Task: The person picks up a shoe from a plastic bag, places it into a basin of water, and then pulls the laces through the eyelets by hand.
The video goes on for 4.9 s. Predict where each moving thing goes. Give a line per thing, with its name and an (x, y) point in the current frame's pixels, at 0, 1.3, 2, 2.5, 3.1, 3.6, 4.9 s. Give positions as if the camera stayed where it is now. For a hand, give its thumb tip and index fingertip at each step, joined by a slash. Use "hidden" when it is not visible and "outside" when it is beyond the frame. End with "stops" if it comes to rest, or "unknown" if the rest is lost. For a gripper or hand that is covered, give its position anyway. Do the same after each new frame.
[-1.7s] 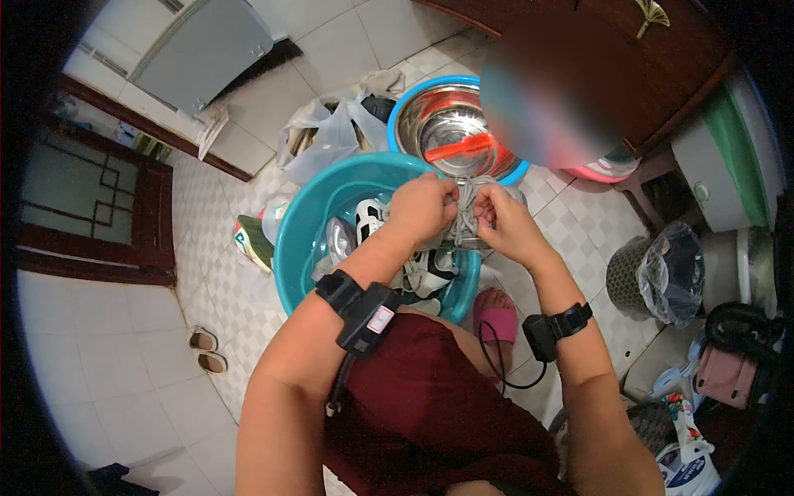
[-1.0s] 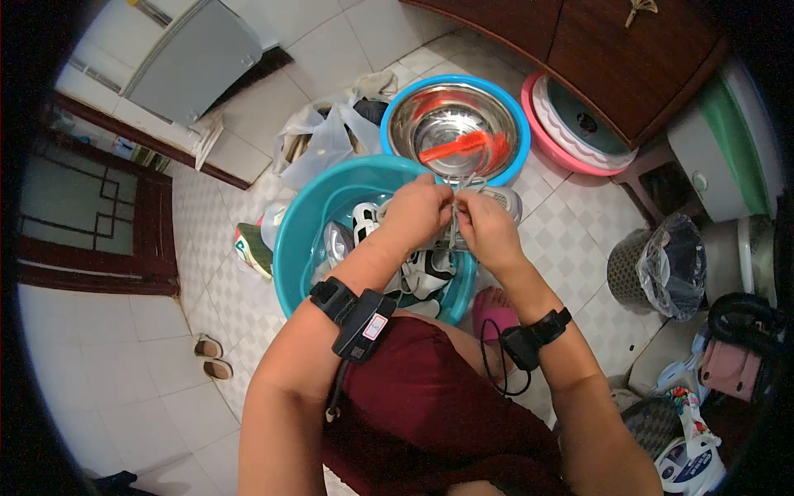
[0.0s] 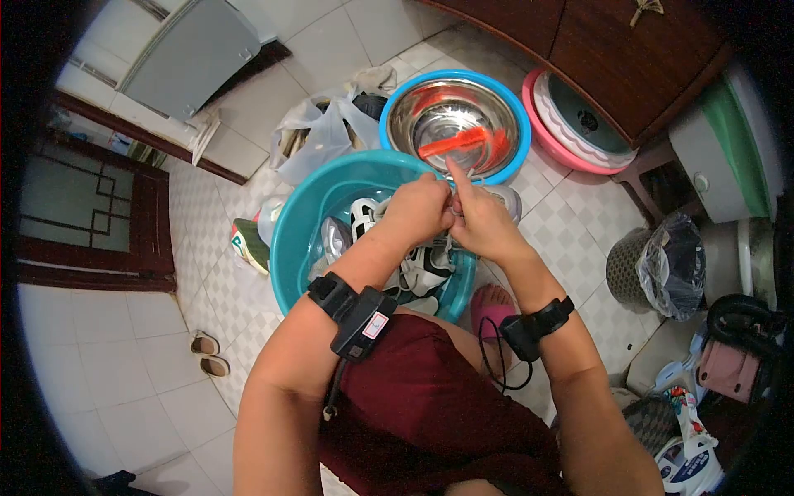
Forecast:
right hand: (460, 216)/(453, 159) (463, 218)/(444, 170) (464, 217)/(463, 162) (459, 219)/(454, 171) (462, 222)/(467, 174) (468, 207)/(470, 173) (480, 220)/(482, 214)

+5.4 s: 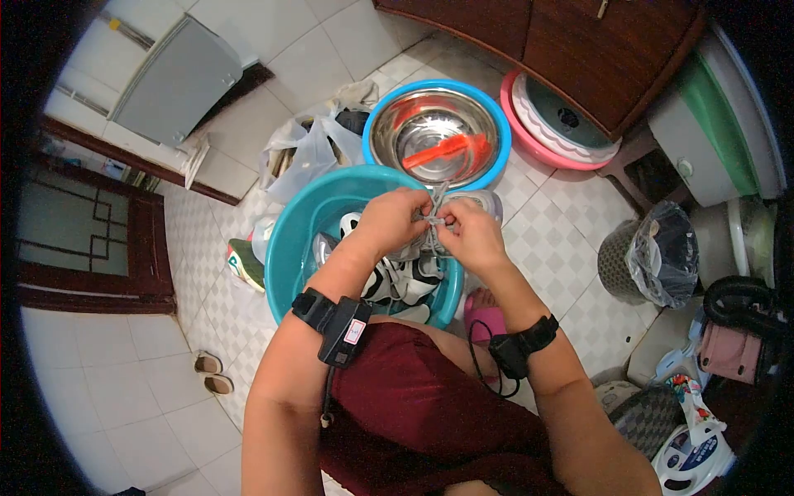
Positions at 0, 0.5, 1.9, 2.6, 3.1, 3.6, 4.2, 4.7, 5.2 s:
grey laced sneaker: (438, 228) (442, 228) (448, 224) (451, 223) (453, 222) (452, 220) (444, 223) stops
left hand: (426, 224)/(423, 209) (436, 218)/(431, 216) (433, 214)/(431, 208) (433, 211)/(429, 208) (430, 211)/(426, 207) (431, 211)/(426, 209) (436, 211)/(430, 200) stops
right hand: (440, 228)/(444, 215) (441, 228)/(445, 212) (457, 223)/(458, 228) (514, 187)/(502, 204) (530, 183)/(522, 185) (509, 184)/(521, 163) (441, 205)/(440, 192) (446, 213)/(451, 202) (455, 218)/(461, 216)

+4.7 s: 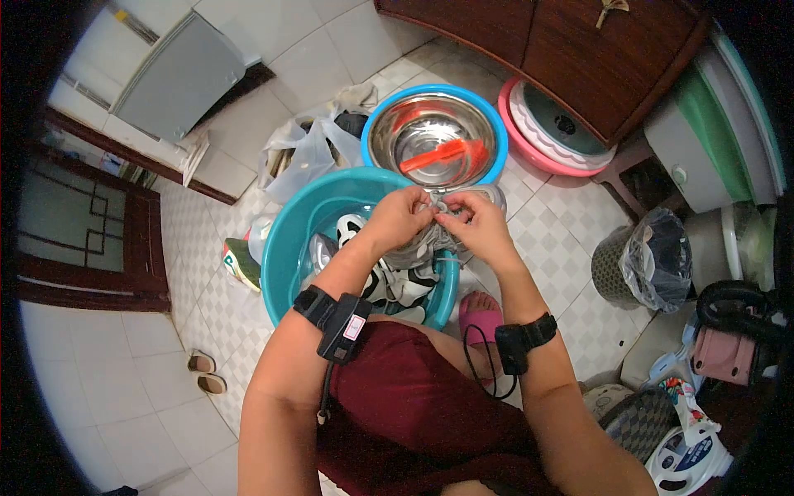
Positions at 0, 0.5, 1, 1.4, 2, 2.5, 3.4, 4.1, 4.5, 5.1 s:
grey laced sneaker: (442, 227) (444, 226) (446, 225) (443, 224) (445, 223) (446, 222) (443, 225) (446, 227) (440, 208) (425, 171)
left hand: (434, 212)/(424, 208) (434, 209)/(424, 208) (429, 206)/(419, 205) (426, 208)/(418, 206) (431, 203)/(425, 205) (427, 204)/(424, 200) (425, 206)/(423, 201) (439, 209)/(430, 218) (408, 188)/(423, 189) (380, 170)/(395, 159)
right hand: (444, 216)/(449, 205) (452, 221)/(459, 219) (477, 204)/(476, 197) (493, 200)/(482, 208) (472, 209)/(494, 183) (461, 251)/(464, 246) (446, 221)/(450, 199) (465, 186)/(465, 195) (486, 201)/(480, 212) (535, 152)/(529, 123)

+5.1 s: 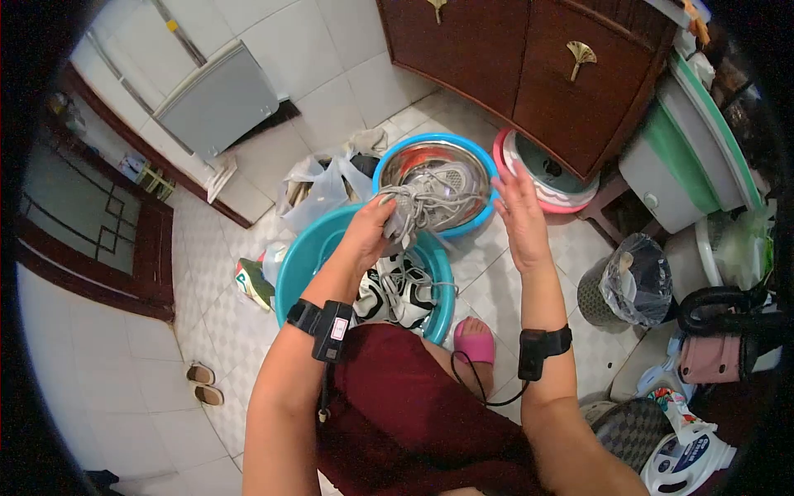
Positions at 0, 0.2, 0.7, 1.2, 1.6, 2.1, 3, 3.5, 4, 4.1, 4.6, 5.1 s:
grey laced sneaker: (429, 202) (417, 216) (411, 223) (401, 212) (404, 214) (412, 230) (430, 240) (402, 218) (396, 202) (397, 201) (399, 206) (389, 212)
left hand: (395, 199)/(406, 192) (394, 208)/(406, 199) (381, 214)/(394, 207) (367, 208)/(378, 201) (374, 208)/(385, 200) (389, 216)/(400, 209) (390, 221)/(403, 217) (358, 203)/(382, 203) (371, 204)/(392, 196) (370, 205)/(393, 196) (374, 203)/(393, 196) (359, 199)/(380, 194)
right hand: (509, 185)/(508, 164) (437, 218)/(434, 193) (444, 223)/(437, 224) (541, 235)/(538, 222) (493, 233)/(510, 220) (431, 227)/(444, 215) (502, 135)/(508, 129) (419, 207)/(429, 199) (418, 207)/(426, 199) (419, 207)/(426, 201) (421, 216)/(419, 228) (507, 215)/(513, 217)

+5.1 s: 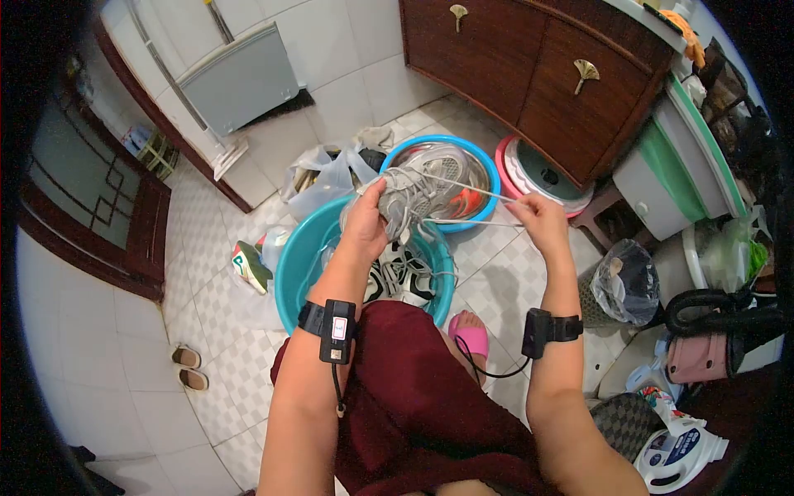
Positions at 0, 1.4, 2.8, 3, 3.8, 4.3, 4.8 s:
grey laced sneaker: (407, 193) (407, 183) (397, 182) (405, 180) (388, 179) (396, 180) (393, 187)
left hand: (380, 179)/(399, 177) (380, 174)/(399, 171) (379, 175)/(395, 170) (380, 177)/(398, 172) (358, 174)/(373, 170) (369, 175)/(384, 173) (369, 176)/(385, 175)
right hand: (514, 205)/(519, 208) (487, 172)/(462, 183) (462, 227)/(464, 227) (437, 200)/(443, 196) (551, 171)/(553, 180) (481, 183)/(484, 172) (560, 153)/(561, 156)

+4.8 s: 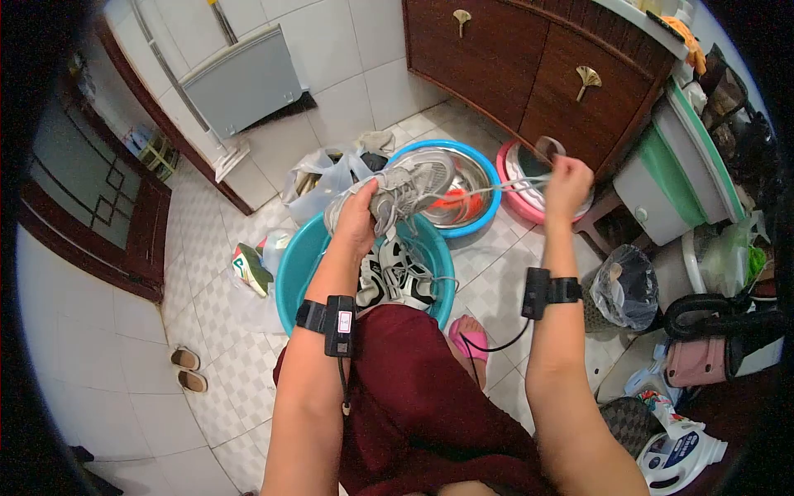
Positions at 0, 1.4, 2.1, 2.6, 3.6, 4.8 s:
grey laced sneaker: (396, 192) (373, 163) (397, 172) (396, 169) (396, 175) (389, 184)
left hand: (372, 180)/(388, 180) (331, 169)/(356, 159) (364, 168)/(384, 164) (373, 170)/(389, 167) (371, 167)/(401, 171) (368, 170)/(395, 173)
right hand: (561, 159)/(562, 162) (407, 238)/(413, 235) (435, 177)/(435, 176) (398, 189)/(407, 183) (402, 193)/(404, 188) (397, 201)/(416, 181)

